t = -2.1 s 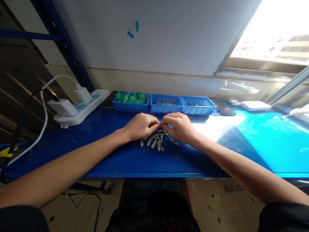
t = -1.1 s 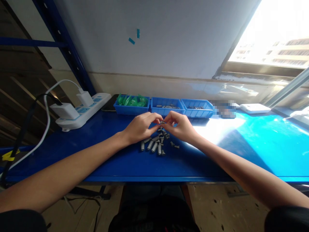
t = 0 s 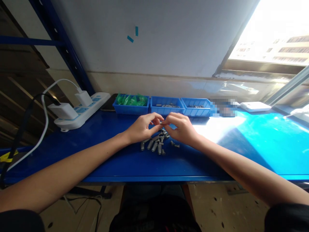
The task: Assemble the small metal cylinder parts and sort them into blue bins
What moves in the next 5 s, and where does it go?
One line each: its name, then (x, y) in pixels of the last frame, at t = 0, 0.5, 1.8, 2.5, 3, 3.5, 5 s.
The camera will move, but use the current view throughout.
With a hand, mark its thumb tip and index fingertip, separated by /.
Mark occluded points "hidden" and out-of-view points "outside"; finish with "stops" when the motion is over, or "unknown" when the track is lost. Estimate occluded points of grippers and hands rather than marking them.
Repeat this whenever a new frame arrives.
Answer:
left hand: (164, 127)/(164, 122) (162, 127)/(161, 123) (162, 121)/(161, 122) (161, 118)/(161, 124) (161, 124)/(162, 121) (163, 122)/(164, 122) (163, 118)/(163, 121)
right hand: (166, 124)/(163, 127) (166, 124)/(163, 128) (162, 124)/(161, 119) (163, 122)/(162, 123) (164, 120)/(165, 124) (166, 123)/(160, 123) (164, 122)/(161, 121)

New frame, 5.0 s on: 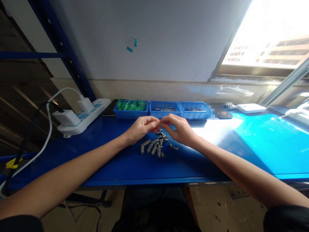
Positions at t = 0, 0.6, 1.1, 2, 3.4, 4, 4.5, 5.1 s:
small metal screw part: (160, 123) (161, 124) (161, 121) (160, 126) (165, 121) (196, 102) hidden hidden
left hand: (161, 121)/(161, 125) (162, 127)/(160, 125) (161, 121)/(158, 125) (162, 126)/(159, 129) (159, 127)/(158, 132) (158, 133)/(161, 133) (155, 133)/(158, 132) (162, 132)/(160, 129)
right hand: (163, 125)/(160, 125) (163, 122)/(162, 127) (163, 124)/(162, 125) (161, 129)/(161, 128) (168, 120)/(167, 123) (196, 103)/(196, 102) (164, 126)/(163, 125) (162, 131)/(160, 129)

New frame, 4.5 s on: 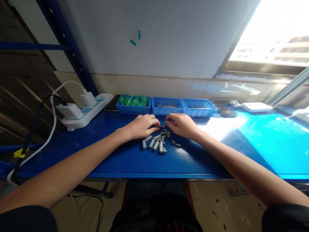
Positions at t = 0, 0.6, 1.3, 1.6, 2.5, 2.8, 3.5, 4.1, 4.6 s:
left hand: (157, 129)/(160, 128) (164, 128)/(162, 125) (163, 125)/(162, 123) (163, 125)/(162, 124) (162, 124)/(162, 122) (164, 124)/(162, 124) (163, 125)/(160, 128) (164, 124)/(161, 126) (154, 127)/(151, 132)

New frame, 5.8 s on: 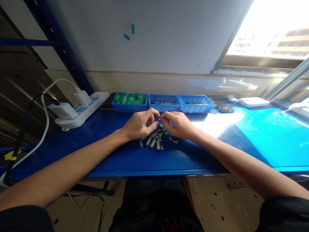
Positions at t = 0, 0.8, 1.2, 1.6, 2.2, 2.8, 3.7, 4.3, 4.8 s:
left hand: (158, 124)/(159, 118) (160, 122)/(157, 121) (159, 121)/(157, 123) (159, 122)/(156, 123) (158, 120)/(157, 124) (159, 122)/(157, 124) (161, 119)/(158, 122) (159, 121)/(159, 117) (159, 117)/(156, 121)

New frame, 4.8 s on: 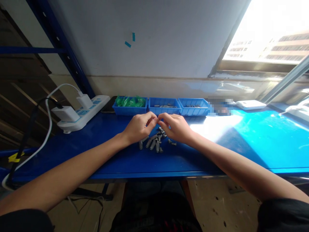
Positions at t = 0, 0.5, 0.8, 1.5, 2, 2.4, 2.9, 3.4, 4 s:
silver metal cylinder: (154, 137) (154, 137) (154, 137) (154, 137) (150, 128) (157, 122) (157, 121) (158, 121) (160, 123)
left hand: (158, 120)/(156, 123) (160, 124)/(159, 120) (159, 122)/(156, 122) (159, 134)/(155, 130) (149, 128)/(151, 128) (157, 122)/(158, 125) (157, 125)/(158, 121) stops
right hand: (159, 123)/(158, 120) (162, 121)/(161, 125) (160, 124)/(158, 120) (180, 105)/(184, 96) (161, 125)/(158, 119) (160, 126)/(159, 121) (161, 120)/(163, 124) (161, 122)/(159, 122) (161, 126)/(158, 120)

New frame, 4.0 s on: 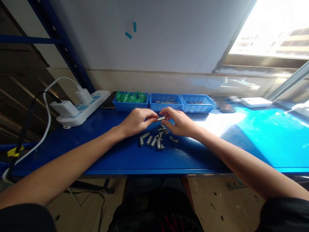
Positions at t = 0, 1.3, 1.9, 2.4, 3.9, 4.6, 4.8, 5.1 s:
silver metal cylinder: (161, 119) (178, 94) hidden hidden hidden hidden hidden hidden
silver metal cylinder: (146, 135) (146, 134) (152, 120) (159, 116) (161, 117) (159, 119) stops
left hand: (158, 119)/(160, 119) (149, 134)/(153, 126) (151, 121)/(150, 121) (158, 119)/(159, 115) (158, 121)/(160, 117) (159, 123)/(160, 119) (157, 119)/(158, 118) (160, 122)/(159, 118)
right hand: (162, 122)/(159, 116) (179, 99)/(178, 95) (168, 110)/(169, 113) (160, 124)/(161, 116) (162, 122)/(161, 116) (162, 118)/(165, 125) (160, 123)/(160, 115) (162, 118)/(163, 121)

